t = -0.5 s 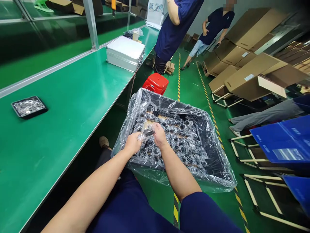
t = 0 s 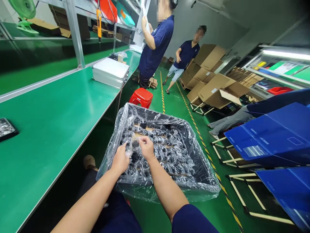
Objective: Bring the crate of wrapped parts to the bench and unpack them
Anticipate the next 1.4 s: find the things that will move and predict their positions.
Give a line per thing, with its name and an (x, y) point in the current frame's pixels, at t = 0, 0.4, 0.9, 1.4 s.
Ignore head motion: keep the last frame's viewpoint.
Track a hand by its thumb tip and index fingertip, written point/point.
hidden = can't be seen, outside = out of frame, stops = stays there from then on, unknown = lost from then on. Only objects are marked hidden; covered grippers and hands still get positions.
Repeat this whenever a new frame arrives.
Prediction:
small black part in clear plastic wrap: (132, 146) (131, 149) (130, 154) (134, 149)
left hand: (126, 155)/(125, 143) (127, 155)/(132, 146) (129, 157)/(129, 159) (133, 153)/(131, 143)
right hand: (140, 139)/(141, 140) (135, 142)/(133, 144) (144, 147)/(144, 149) (139, 146)/(140, 147)

